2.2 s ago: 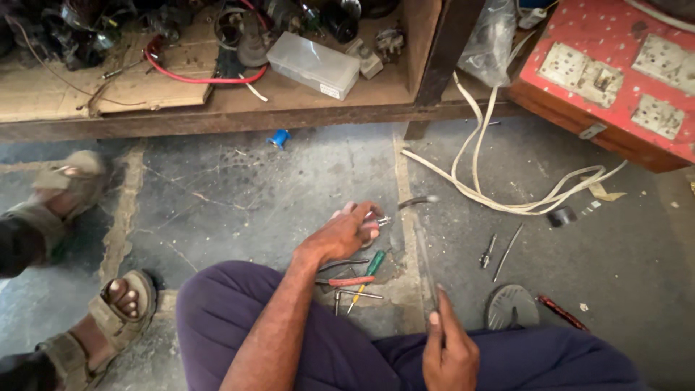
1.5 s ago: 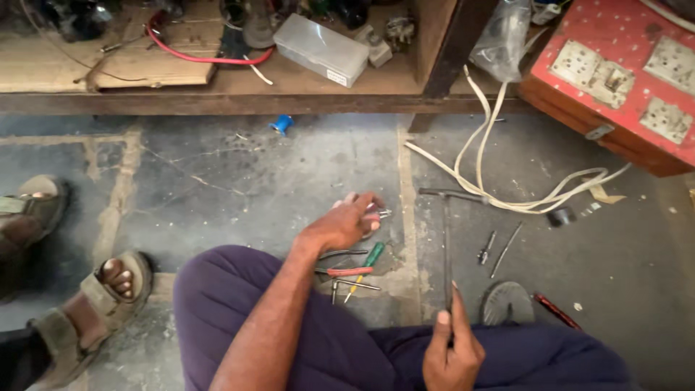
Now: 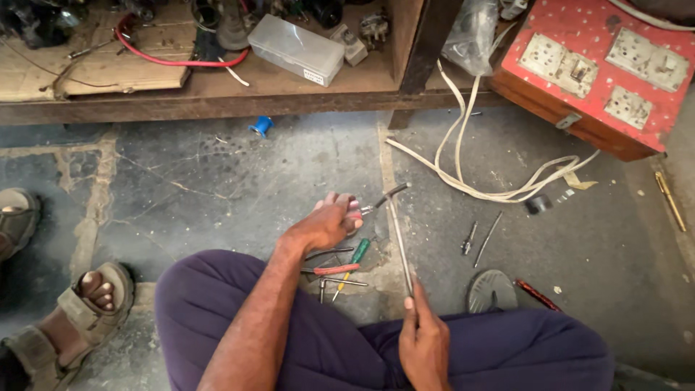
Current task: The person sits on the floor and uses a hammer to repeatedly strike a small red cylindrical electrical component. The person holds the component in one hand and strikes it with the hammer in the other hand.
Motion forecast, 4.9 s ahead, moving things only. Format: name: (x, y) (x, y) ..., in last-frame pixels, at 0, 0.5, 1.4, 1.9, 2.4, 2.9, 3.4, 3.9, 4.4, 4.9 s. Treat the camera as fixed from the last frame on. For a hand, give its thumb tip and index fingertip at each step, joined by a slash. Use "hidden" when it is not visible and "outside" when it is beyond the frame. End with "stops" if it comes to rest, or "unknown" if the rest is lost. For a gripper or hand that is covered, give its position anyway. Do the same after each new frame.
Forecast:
metal T-handle socket wrench: (401, 250) (425, 250) (460, 265) (555, 279) (614, 296) (595, 290) (466, 258) (543, 283) (588, 282) (621, 314)
right hand: (413, 301)/(417, 275) (425, 305)/(435, 277) (425, 306)/(438, 280) (444, 317)/(457, 290) (431, 318)/(437, 300) (483, 337)/(509, 308) (435, 313)/(449, 291) (455, 328)/(466, 304) (465, 334)/(480, 309) (503, 356)/(526, 315)

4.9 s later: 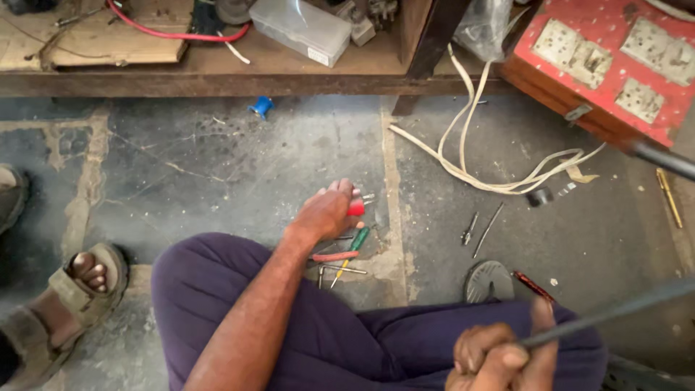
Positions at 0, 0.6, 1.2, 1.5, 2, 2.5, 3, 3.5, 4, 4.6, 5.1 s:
red cylindrical electrical component: (354, 205) (353, 202) (349, 199) (352, 203) (351, 206) (351, 209) (371, 181) (370, 181) (355, 206) (352, 213) (353, 212)
metal T-handle socket wrench: (619, 310) (557, 279) (402, 240) (621, 309) (620, 299) (468, 233) (462, 232) (448, 231) (444, 228) (389, 254) (398, 253)
left hand: (362, 223)/(349, 191) (358, 224)/(346, 191) (355, 222)/(349, 190) (357, 222)/(344, 189) (358, 224)/(344, 192) (359, 222)/(349, 189) (397, 207)/(373, 160) (398, 204)/(371, 154) (356, 222)/(352, 192) (357, 223)/(346, 197) (355, 226)/(343, 198)
right hand: (500, 347)/(524, 307) (434, 306)/(443, 284) (407, 292)/(411, 278) (472, 322)/(486, 297) (431, 293)/(442, 274) (447, 278)/(452, 259) (447, 276)/(445, 259) (437, 271)/(434, 257) (433, 273)/(437, 257) (401, 293)/(407, 277) (410, 296)/(420, 277)

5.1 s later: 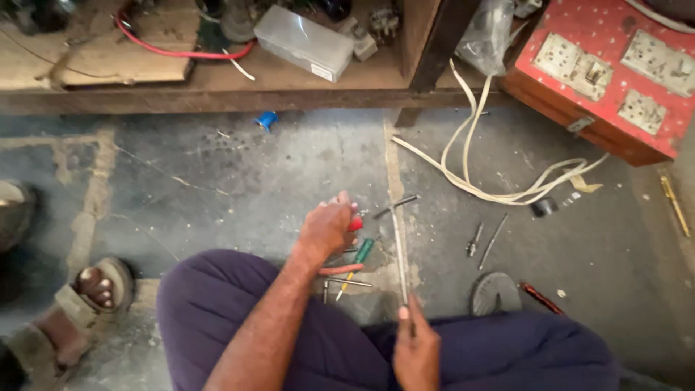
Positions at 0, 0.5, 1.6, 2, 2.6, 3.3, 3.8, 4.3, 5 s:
red cylindrical electrical component: (353, 220) (352, 216) (348, 221) (349, 218) (339, 222) (340, 225) (339, 218) (340, 175) (339, 204)
metal T-handle socket wrench: (400, 261) (404, 249) (460, 242) (410, 253) (484, 244) (584, 283) (464, 231) (443, 259) (435, 254)
left hand: (356, 234)/(342, 206) (357, 233)/(344, 204) (353, 214)/(341, 205) (351, 227)/(339, 204) (345, 221)/(331, 204) (342, 239)/(329, 206) (343, 228)/(329, 202) (370, 184)/(332, 163) (341, 222)/(330, 182)
right hand: (413, 304)/(422, 284) (407, 302)/(413, 284) (447, 310)/(457, 292) (402, 305)/(410, 287) (455, 317)/(459, 298) (446, 317)/(450, 284) (446, 287)/(440, 268) (448, 277)/(426, 270) (442, 270)/(421, 266)

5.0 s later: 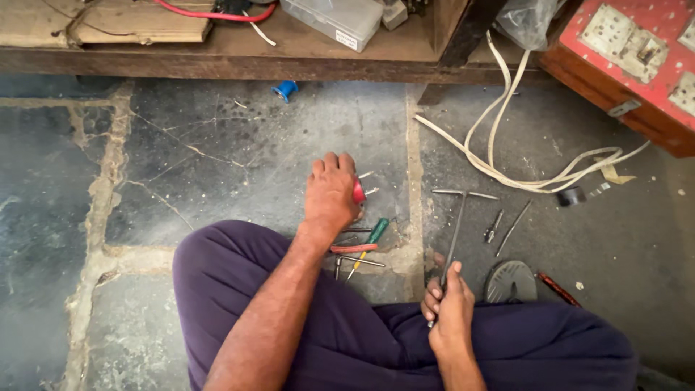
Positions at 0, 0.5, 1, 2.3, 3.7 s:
red cylindrical electrical component: (355, 190) (360, 208) stops
metal T-handle socket wrench: (452, 248) (431, 224) (427, 229) (462, 254) (426, 236)
left hand: (355, 208)/(347, 167) (367, 234)/(350, 192) (363, 231)/(347, 193) (360, 226)/(345, 190) (361, 222)/(350, 194)
right hand: (458, 264)/(435, 258) (427, 278)/(434, 257) (426, 286)/(433, 264) (435, 303)/(449, 284) (425, 294)/(430, 276)

